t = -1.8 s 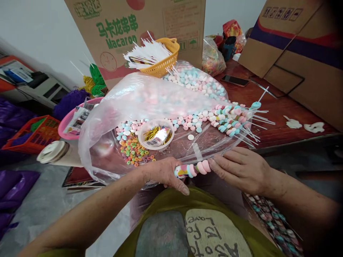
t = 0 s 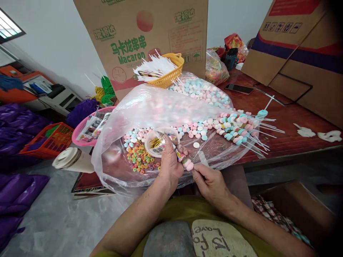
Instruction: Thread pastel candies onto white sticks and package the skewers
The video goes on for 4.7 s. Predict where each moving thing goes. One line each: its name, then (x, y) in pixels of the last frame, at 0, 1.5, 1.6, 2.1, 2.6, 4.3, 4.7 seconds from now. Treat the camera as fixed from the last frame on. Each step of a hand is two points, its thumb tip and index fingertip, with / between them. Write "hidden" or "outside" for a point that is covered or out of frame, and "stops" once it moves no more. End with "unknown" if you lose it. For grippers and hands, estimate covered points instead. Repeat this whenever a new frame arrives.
pastel candy skewer: (181, 156) (170, 148) (168, 146) (174, 162) (176, 174) (184, 174) (182, 167)
clear printed candy wrapper: (173, 145) (163, 141) (163, 141) (173, 162) (174, 174) (185, 174) (185, 166)
left hand: (165, 134)/(176, 144) (167, 135)/(173, 143) (173, 139)/(180, 149) (176, 172)/(174, 163) (182, 194)/(177, 183) (195, 192)/(186, 182) unknown
right hand: (193, 171)/(195, 180) (186, 174)/(187, 183) (185, 170)/(187, 181) (210, 161)/(203, 161) (214, 168)/(207, 168) (205, 172)/(202, 174) (207, 160)/(208, 166)

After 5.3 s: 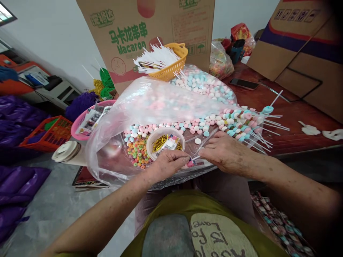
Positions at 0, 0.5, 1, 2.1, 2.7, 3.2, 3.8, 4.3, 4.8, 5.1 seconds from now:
pastel candy skewer: (186, 164) (183, 170) (180, 176) (168, 196) (156, 191) (147, 187) (145, 188) (164, 186) (168, 180) (166, 190)
clear printed candy wrapper: (188, 163) (184, 169) (180, 176) (168, 196) (156, 191) (147, 187) (145, 188) (164, 186) (168, 180) (166, 190)
gold twist tie: hidden hidden hidden hidden hidden hidden hidden hidden (170, 162) (170, 175)
left hand: (190, 158)/(188, 168) (191, 159)/(192, 167) (187, 150)/(190, 156) (189, 181)/(186, 191) (152, 172)/(154, 179) (149, 162)/(153, 164) (147, 164)/(150, 166) (166, 160)/(167, 166) (167, 162)/(171, 168) (170, 179)/(176, 172)
right hand: (208, 155)/(208, 160) (202, 159)/(201, 164) (188, 160)/(191, 166) (189, 175)/(185, 174) (170, 146)/(176, 150) (175, 138)/(181, 141) (168, 142)/(170, 146) (165, 169)/(157, 167) (174, 164)/(177, 142) (173, 182)/(166, 186)

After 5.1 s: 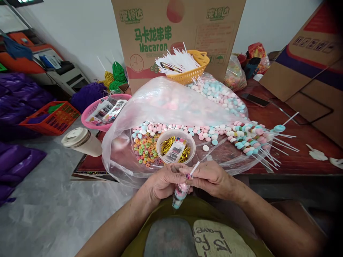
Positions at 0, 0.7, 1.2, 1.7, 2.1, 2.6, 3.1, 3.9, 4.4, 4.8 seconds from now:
pastel candy skewer: (181, 192) (186, 184) (196, 153) (210, 177) (213, 182) hidden hidden hidden hidden hidden
clear printed candy wrapper: (181, 192) (186, 184) (196, 153) (210, 177) (213, 182) hidden hidden hidden hidden hidden
gold twist tie: (187, 178) (194, 160) (202, 176) (217, 157) (220, 175) hidden hidden hidden hidden hidden
clear printed candy wrapper: hidden hidden hidden hidden (185, 147) (185, 147) (179, 147) (182, 148) (179, 149) (197, 140)
left hand: (188, 182)/(190, 176) (200, 157)/(195, 164) (172, 126)/(203, 134) (203, 150)/(207, 162) (227, 174)/(220, 188) (207, 156)/(203, 155) (177, 140)/(175, 142) (177, 140)/(175, 144) (177, 140)/(176, 141) (190, 146)/(190, 144)
right hand: (190, 185)/(182, 188) (198, 165)/(198, 172) (217, 164)/(215, 171) (219, 157)/(220, 170) (228, 175)/(231, 184) unknown

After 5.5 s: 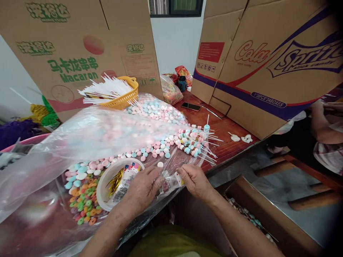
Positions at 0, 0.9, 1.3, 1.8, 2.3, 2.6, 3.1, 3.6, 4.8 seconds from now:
clear printed candy wrapper: (170, 183) (138, 182) (138, 187) (127, 187) (132, 195) (142, 203) (140, 220) (145, 208) (145, 202)
pastel candy skewer: hidden (191, 133) (154, 145) (175, 164) (170, 178) (167, 186) (163, 196) (163, 192) (164, 191)
left hand: (166, 181)/(165, 182) (135, 181)/(134, 185) (141, 185)/(141, 195) (120, 188)/(128, 196) (128, 187)/(129, 199) (149, 199)/(150, 182) (157, 237)/(151, 220) (164, 227)/(165, 189) (147, 192)/(151, 185)
right hand: (178, 169)/(187, 180) (200, 141)/(200, 145) (156, 174)/(160, 171) (198, 172)/(187, 168) (203, 172)/(189, 171) (194, 173)/(183, 173) (187, 174)/(179, 171) (183, 180)/(175, 182) (187, 193)/(186, 201)

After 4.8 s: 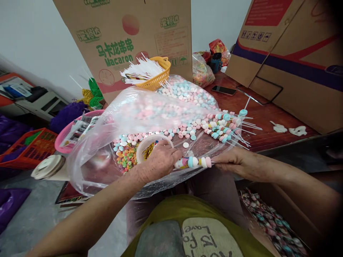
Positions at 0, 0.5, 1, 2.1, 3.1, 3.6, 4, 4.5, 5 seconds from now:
clear printed candy wrapper: (181, 163) (180, 165) (187, 168) (177, 189) (158, 201) (144, 177) (132, 196) (140, 180) (146, 178)
pastel candy skewer: (193, 163) (193, 161) (189, 168) (176, 192) (158, 201) (143, 198) (132, 196) (140, 180) (146, 178)
gold twist tie: hidden hidden hidden hidden hidden hidden hidden (154, 144) (148, 158)
left hand: (177, 161)/(180, 157) (185, 188)/(178, 176) (192, 182)/(186, 170) (188, 169)/(185, 182) (177, 186)/(171, 198) (144, 183)/(149, 186) (137, 173)/(140, 176) (140, 158)/(144, 158) (148, 162)/(148, 167)
right hand: (217, 166)/(214, 173) (227, 158)/(212, 153) unknown

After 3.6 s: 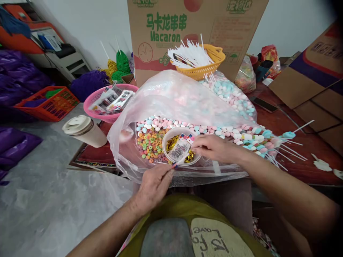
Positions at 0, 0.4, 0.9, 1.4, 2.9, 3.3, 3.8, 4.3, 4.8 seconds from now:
clear printed candy wrapper: (174, 167) (161, 183) (173, 169) (178, 170) (245, 142) (244, 152) (305, 203) hidden hidden
pastel candy skewer: (173, 189) (161, 183) (173, 169) (178, 170) (245, 142) (244, 152) (305, 203) hidden hidden
gold twist tie: hidden hidden (189, 137) (184, 150) (240, 150) (232, 165) (288, 206) hidden hidden
clear printed candy wrapper: hidden hidden hidden hidden hidden (208, 142) (208, 142) (199, 140) (224, 146)
left hand: (174, 174)/(177, 178) (170, 162)/(171, 165) (179, 147)/(179, 149) (185, 154)/(183, 159) (191, 128)/(223, 161) (236, 170)/(238, 169) (211, 155)/(202, 158) (192, 142)/(185, 138) (206, 143)/(210, 141)

